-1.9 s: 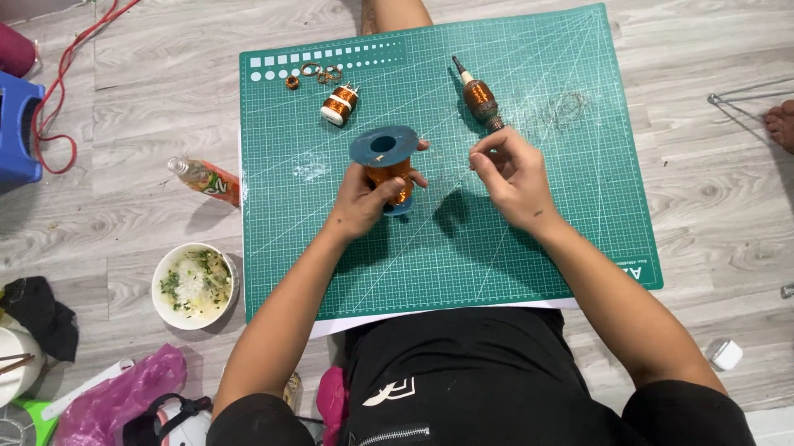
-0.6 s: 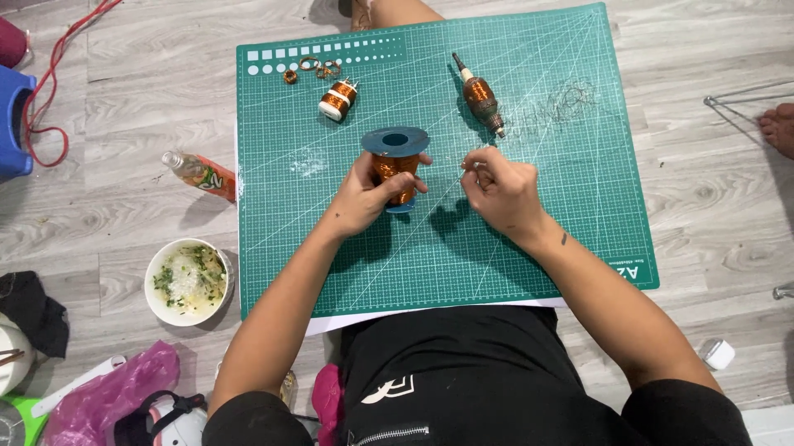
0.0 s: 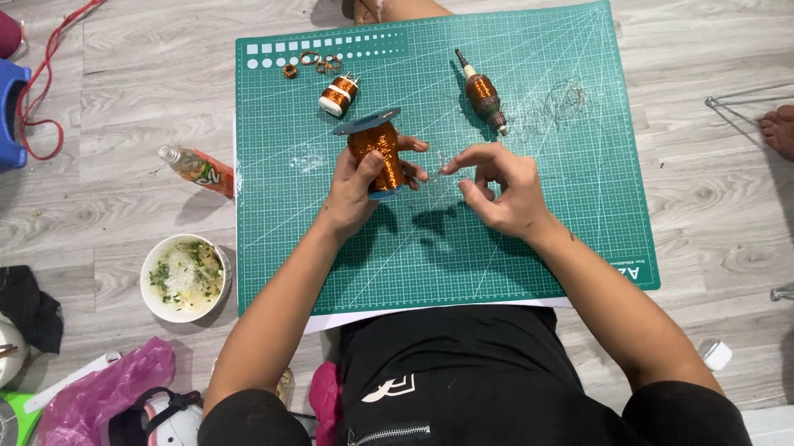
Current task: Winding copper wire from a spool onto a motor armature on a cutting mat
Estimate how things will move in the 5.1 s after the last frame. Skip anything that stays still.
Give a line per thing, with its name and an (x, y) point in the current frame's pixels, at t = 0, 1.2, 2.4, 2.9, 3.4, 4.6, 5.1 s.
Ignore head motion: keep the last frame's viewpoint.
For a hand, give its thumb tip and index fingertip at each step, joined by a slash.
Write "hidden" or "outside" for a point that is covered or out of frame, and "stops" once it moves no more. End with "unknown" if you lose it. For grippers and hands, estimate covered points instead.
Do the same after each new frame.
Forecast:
blue spool of copper wire: (373, 151) (407, 179) (407, 163) (408, 168) (412, 170) (384, 158) (384, 178)
left hand: (377, 151)/(397, 130) (428, 211)/(412, 188) (428, 180)/(417, 170) (437, 186)/(412, 176) (439, 192)/(412, 167) (388, 151)/(407, 148) (418, 202)/(415, 185)
right hand: (462, 173)/(459, 160) (453, 165)/(454, 170) (450, 179)/(451, 191) (442, 180)/(448, 173) (449, 168)/(453, 161) (450, 171)/(485, 190) (456, 168)/(434, 171)

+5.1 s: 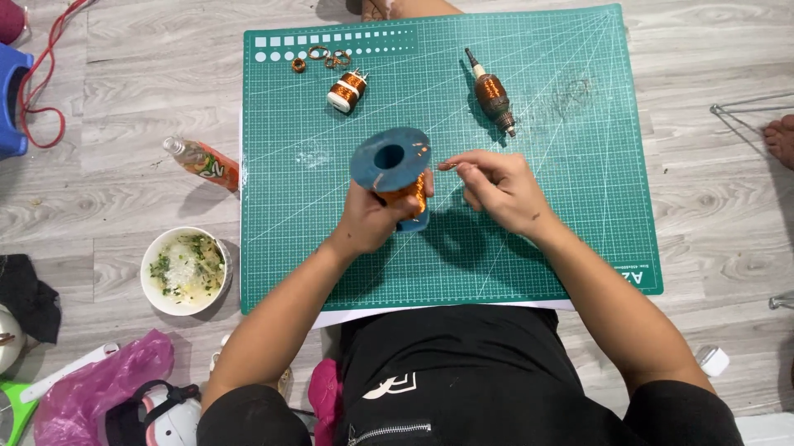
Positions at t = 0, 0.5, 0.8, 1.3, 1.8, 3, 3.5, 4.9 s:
blue spool of copper wire: (396, 175) (403, 175) (392, 165) (380, 159) (410, 184) (400, 153) (407, 159) (393, 146)
left hand: (429, 200)/(426, 183) (437, 200)/(425, 192) (420, 190)/(403, 177) (411, 186)/(396, 175) (430, 195)/(407, 159) (422, 166)/(413, 149) (418, 158)/(425, 149) (406, 142)/(406, 135)
right hand: (466, 166)/(444, 169) (454, 189)/(451, 179) (452, 187)/(451, 180) (450, 179)/(447, 177) (456, 179)/(452, 176) (465, 178)/(467, 150) (453, 182)/(463, 180) (464, 174)/(437, 186)

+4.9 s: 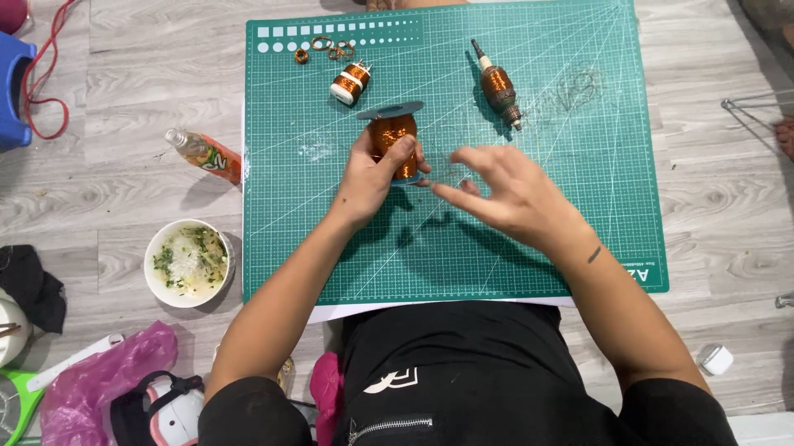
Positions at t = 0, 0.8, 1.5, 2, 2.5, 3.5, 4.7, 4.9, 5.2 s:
blue spool of copper wire: (395, 141) (388, 138) (391, 149) (391, 161) (390, 157) (351, 129) (245, 84) (274, 85) (360, 121)
left hand: (407, 137)/(408, 131) (411, 142)/(405, 135) (410, 165)/(411, 136) (405, 180)/(420, 149) (406, 178)/(416, 148) (365, 134)/(374, 117) (249, 72)/(265, 66) (291, 76)/(298, 73) (383, 130)/(376, 113)
right hand: (467, 170)/(439, 181) (470, 158)/(473, 164) (509, 110)/(539, 73) (508, 106)/(536, 77) (510, 107)/(537, 82) (491, 108)/(488, 105) (654, 58)/(658, 51) (666, 63)/(666, 62) (625, 121)/(628, 47)

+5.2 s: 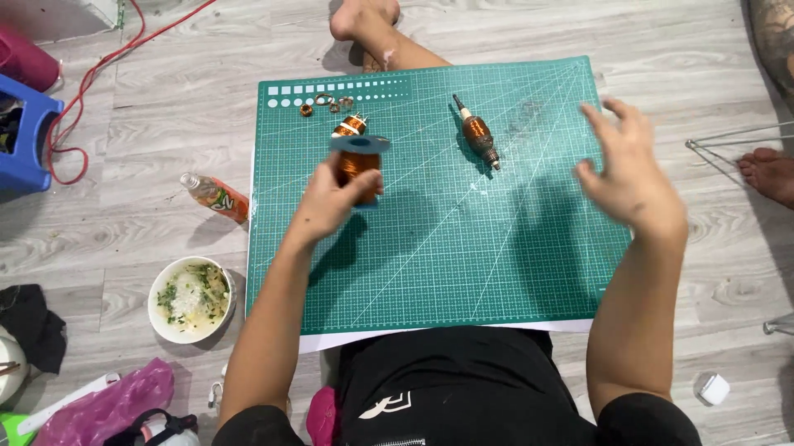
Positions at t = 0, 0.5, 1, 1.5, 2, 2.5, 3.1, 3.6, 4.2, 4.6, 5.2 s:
blue spool of copper wire: (359, 166) (399, 202) (394, 191) (387, 176) (394, 178) (407, 187) (420, 201) (416, 198) (404, 191) (411, 184) (391, 194)
left hand: (378, 173)/(372, 160) (412, 214)/(414, 199) (408, 192)/(403, 187) (412, 181)/(389, 175) (413, 188)/(384, 172) (413, 202)/(389, 175) (426, 217)/(406, 185) (430, 211)/(410, 191) (440, 206)/(425, 189) (437, 203)/(422, 176) (437, 201)/(417, 201)
right hand: (581, 162)/(575, 105) (432, 207)/(424, 144) (443, 190)/(434, 187) (449, 187)/(439, 183) (440, 196)/(441, 194) (437, 197)/(442, 201) (434, 203)/(440, 206) (435, 201)/(441, 204) (438, 195)/(445, 202) (450, 190)/(449, 190) (445, 191)/(443, 190)

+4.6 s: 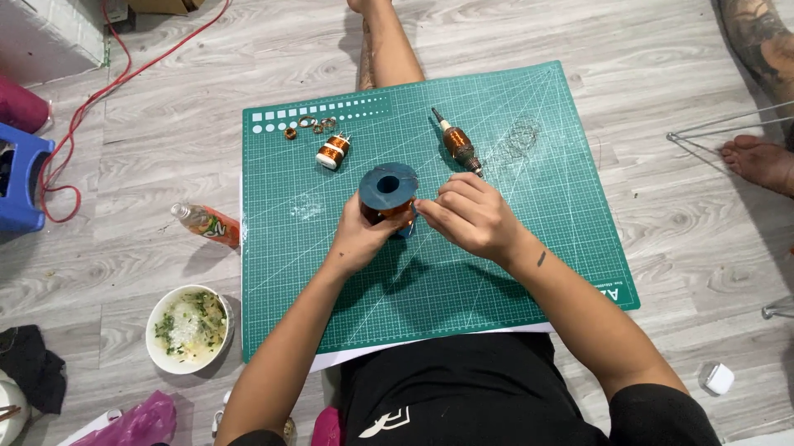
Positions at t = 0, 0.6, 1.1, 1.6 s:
blue spool of copper wire: (388, 198) (369, 210) (380, 203) (383, 206)
left hand: (415, 215)/(400, 189) (414, 214)/(395, 214) (416, 212)/(391, 195) (401, 228)/(392, 198)

